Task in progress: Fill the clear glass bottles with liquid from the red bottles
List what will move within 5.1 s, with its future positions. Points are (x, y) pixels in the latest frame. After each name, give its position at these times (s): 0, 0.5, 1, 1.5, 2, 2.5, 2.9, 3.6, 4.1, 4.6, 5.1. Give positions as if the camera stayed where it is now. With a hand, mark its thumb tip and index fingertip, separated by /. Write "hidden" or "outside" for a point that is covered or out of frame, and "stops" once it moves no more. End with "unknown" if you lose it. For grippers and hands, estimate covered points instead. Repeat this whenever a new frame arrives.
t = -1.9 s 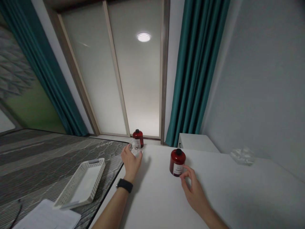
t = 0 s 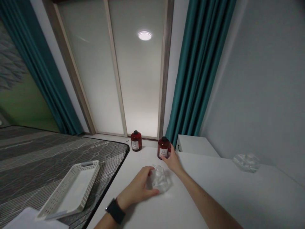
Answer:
red bottle with white label: (136, 141) (136, 141) (137, 141) (138, 157) (141, 169) (157, 172) (161, 175) (170, 192) (181, 205) (176, 200) (174, 197)
clear square glass bottle: (161, 181) (160, 182) (160, 182) (160, 182) (165, 189) (191, 185) (192, 183) (201, 183) stops
small black screw cap: (136, 132) (136, 132) (136, 132) (137, 146) (140, 157) (157, 160) (161, 163) (175, 189) (192, 206) (186, 199) (184, 198)
white pump dispenser top: (160, 172) (158, 171) (158, 171) (158, 171) (162, 174) (188, 168) (190, 170) (194, 170) stops
left hand: (156, 192)/(156, 171) (138, 149)/(136, 145) (141, 139)/(136, 133) (142, 156)/(137, 145) (145, 170)/(140, 155) (161, 174)/(157, 157) (164, 178)/(159, 159) (173, 203)/(172, 179) (179, 214)/(185, 191) (181, 216)/(181, 186) (181, 211)/(178, 184)
right hand: (163, 155)/(169, 143) (174, 160)/(172, 157) (171, 166)/(168, 165) (168, 176)/(166, 163) (168, 185)/(162, 168) (192, 184)/(190, 169) (195, 185)/(193, 171) (199, 200)/(193, 189) (191, 210)/(190, 206) (194, 210)/(183, 204) (187, 210)/(183, 191)

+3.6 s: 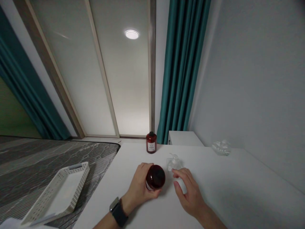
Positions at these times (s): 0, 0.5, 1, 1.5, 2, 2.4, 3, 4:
red bottle with white label: (155, 179) (164, 188) (159, 185) (158, 182) (158, 182) (160, 182) (162, 182) (162, 188)
small black screw cap: (158, 176) (171, 186) (166, 181) (164, 180) (162, 178) (165, 178) (167, 176) (165, 179)
left hand: (157, 188)/(156, 167) (162, 196)/(166, 175) (163, 196)/(163, 172) (163, 193)/(161, 170) (164, 193)/(160, 170) (166, 193)/(162, 171) (168, 192)/(166, 171) (164, 193)/(161, 173)
right hand: (177, 180)/(171, 172) (169, 188)/(169, 186) (172, 188)/(162, 184) (166, 190)/(162, 173) (160, 178)/(157, 166) (163, 178)/(161, 165) (166, 178)/(164, 165) (165, 182)/(161, 174)

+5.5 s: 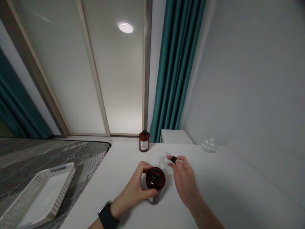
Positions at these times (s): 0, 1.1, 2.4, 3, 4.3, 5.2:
red bottle with white label: (155, 184) (155, 184) (156, 184) (156, 184) (154, 165) (153, 159)
clear square glass bottle: (165, 163) (165, 163) (165, 163) (165, 163) (172, 167) (160, 180)
small black screw cap: (174, 160) (157, 175) (183, 164) (181, 165) hidden (181, 166)
white pump dispenser top: (166, 155) (166, 155) (166, 155) (166, 155) (169, 156) (158, 170)
left hand: (158, 191)/(153, 171) (157, 190)/(154, 169) (158, 190)/(154, 170) (157, 189)/(153, 170) (154, 167)/(151, 152) (149, 177)/(150, 164)
right hand: (177, 159)/(176, 161) (157, 174)/(152, 166) (183, 166)/(182, 163) (183, 167)/(180, 159) (170, 171)/(173, 155) (162, 189)/(162, 163)

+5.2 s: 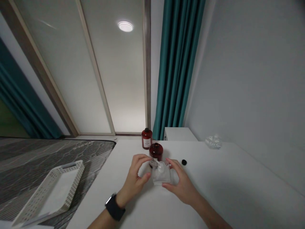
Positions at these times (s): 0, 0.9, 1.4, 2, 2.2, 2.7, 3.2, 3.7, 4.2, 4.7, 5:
clear square glass bottle: (162, 175) (160, 184) (157, 183) (158, 182) stops
white pump dispenser top: (160, 166) (160, 178) (159, 175) (162, 175) (162, 175) (164, 174) (170, 172) (172, 175) (172, 175) (172, 174) (173, 172)
left hand: (151, 172)/(152, 160) (162, 184)/(161, 182) (157, 197)/(157, 175) (159, 196)/(157, 177) (159, 196)/(157, 178) (159, 198)/(157, 177) (159, 195)/(158, 173) stops
right hand: (164, 184)/(164, 160) (160, 197)/(160, 174) (163, 198)/(162, 177) (161, 185)/(160, 165) (163, 185)/(161, 165) (162, 184)/(163, 161) (167, 179)/(168, 158) (167, 179)/(168, 158) (171, 181)/(165, 162) (168, 178)/(167, 160) (170, 178)/(168, 160)

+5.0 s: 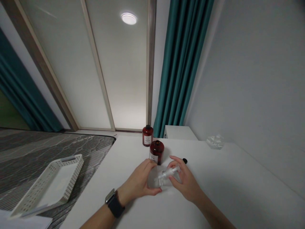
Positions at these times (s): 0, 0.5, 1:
white pump dispenser top: (173, 170) (179, 165) (181, 163)
right hand: (170, 176)/(169, 158) (177, 165)/(177, 156) (180, 162)/(179, 154)

